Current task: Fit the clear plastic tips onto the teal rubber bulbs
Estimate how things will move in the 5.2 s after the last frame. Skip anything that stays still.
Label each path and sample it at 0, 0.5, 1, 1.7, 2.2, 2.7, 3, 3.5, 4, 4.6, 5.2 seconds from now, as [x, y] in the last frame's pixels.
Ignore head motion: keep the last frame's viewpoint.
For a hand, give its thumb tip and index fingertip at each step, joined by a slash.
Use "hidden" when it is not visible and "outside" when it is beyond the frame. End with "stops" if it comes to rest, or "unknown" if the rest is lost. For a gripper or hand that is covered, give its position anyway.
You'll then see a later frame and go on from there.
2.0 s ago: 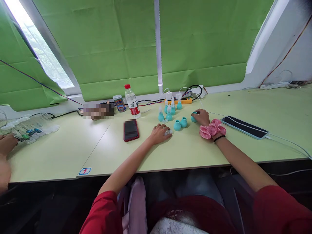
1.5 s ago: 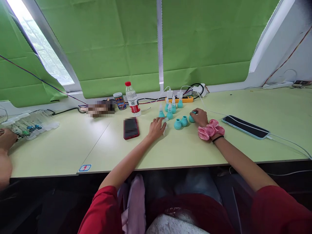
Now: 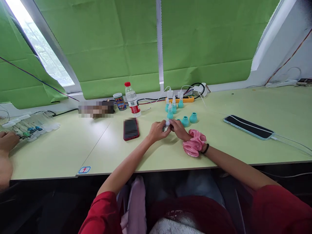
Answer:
teal rubber bulb: hidden hidden [167, 126] [172, 122] [172, 124] [171, 123] [170, 123] [171, 122] stops
clear plastic tip: [167, 124] [165, 121] [164, 119] [167, 117] stops
left hand: [169, 128]/[166, 130] [154, 118]/[158, 115] [166, 119]/[165, 117] [167, 120]/[166, 117] [167, 121]/[168, 122] stops
right hand: [169, 119]/[171, 127] [167, 130]/[173, 134] [165, 125]/[167, 121] [169, 123]/[169, 121] [168, 124]/[169, 123] [166, 124]/[168, 124] [166, 123]/[168, 125] [168, 123]/[169, 123] [168, 124]/[170, 123] stops

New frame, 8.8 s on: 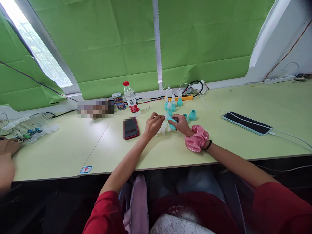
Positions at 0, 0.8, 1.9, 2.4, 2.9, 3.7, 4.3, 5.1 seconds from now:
teal rubber bulb: [172, 120] [171, 120] [167, 129] [166, 128] [180, 109] [200, 109] [200, 110] [199, 113]
teal rubber bulb: hidden hidden [169, 114] [169, 114] [169, 114] [169, 114] [170, 109] [171, 122]
clear plastic tip: [167, 117] [165, 118] [162, 126] hidden hidden hidden hidden hidden
clear plastic tip: [169, 106] [169, 106] [169, 106] [169, 106] [169, 106] [169, 106] [168, 110] [165, 115]
left hand: [165, 119]/[166, 118] [163, 119]/[165, 119] [164, 120]/[162, 127] unknown
right hand: [169, 121]/[172, 123] [168, 122]/[171, 124] [164, 131]/[166, 131] [163, 128]/[164, 128] [177, 109]/[177, 106] [196, 110]/[197, 108] [194, 104]/[194, 104] [166, 121]/[166, 115]

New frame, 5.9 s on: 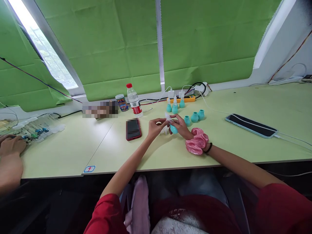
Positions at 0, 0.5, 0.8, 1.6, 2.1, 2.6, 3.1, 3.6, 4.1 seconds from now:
clear plastic tip: [168, 118] [168, 119] [168, 119] [166, 120] [169, 118] [164, 124] [168, 124] [164, 127] [162, 128]
left hand: [167, 121]/[168, 121] [168, 122]/[170, 122] [168, 123]/[169, 124] [164, 121]/[165, 123] [162, 122]/[161, 121] [158, 119]/[163, 121] [159, 116]/[159, 124] [160, 119]/[161, 123] [167, 123]/[166, 125]
right hand: [169, 121]/[171, 119] [170, 119]/[172, 120] [170, 120]/[172, 120] [168, 122]/[171, 120] [170, 119]/[173, 117] [165, 129]/[165, 129] [167, 128]/[166, 126] [166, 130]/[166, 128] [163, 133]/[166, 136]

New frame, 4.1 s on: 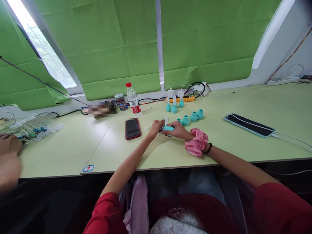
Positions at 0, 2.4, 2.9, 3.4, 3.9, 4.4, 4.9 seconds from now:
teal rubber bulb: [169, 129] [182, 114] stops
teal rubber bulb: [174, 109] hidden [171, 133] [171, 135] [171, 133] stops
clear plastic tip: [175, 100] hidden [165, 127] [162, 126] [164, 127] [167, 126] hidden
left hand: [166, 122]/[166, 125] [166, 127]/[165, 121] [153, 115]/[158, 119] [161, 116]/[160, 128] [160, 123]/[162, 121] [168, 126]/[171, 125] [169, 126]/[169, 128]

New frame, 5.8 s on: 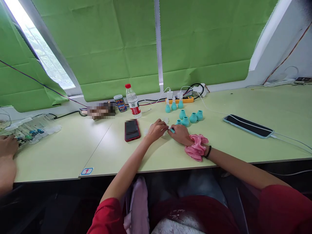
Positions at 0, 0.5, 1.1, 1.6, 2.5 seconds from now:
left hand: [167, 128]/[169, 130] [168, 129]/[168, 130] [163, 121]/[165, 122] [160, 124]/[160, 126] [167, 127]/[166, 125]
right hand: [170, 130]/[171, 132] [170, 130]/[172, 133] [169, 126]/[170, 130] [167, 132]/[169, 132] [163, 137]/[164, 137]

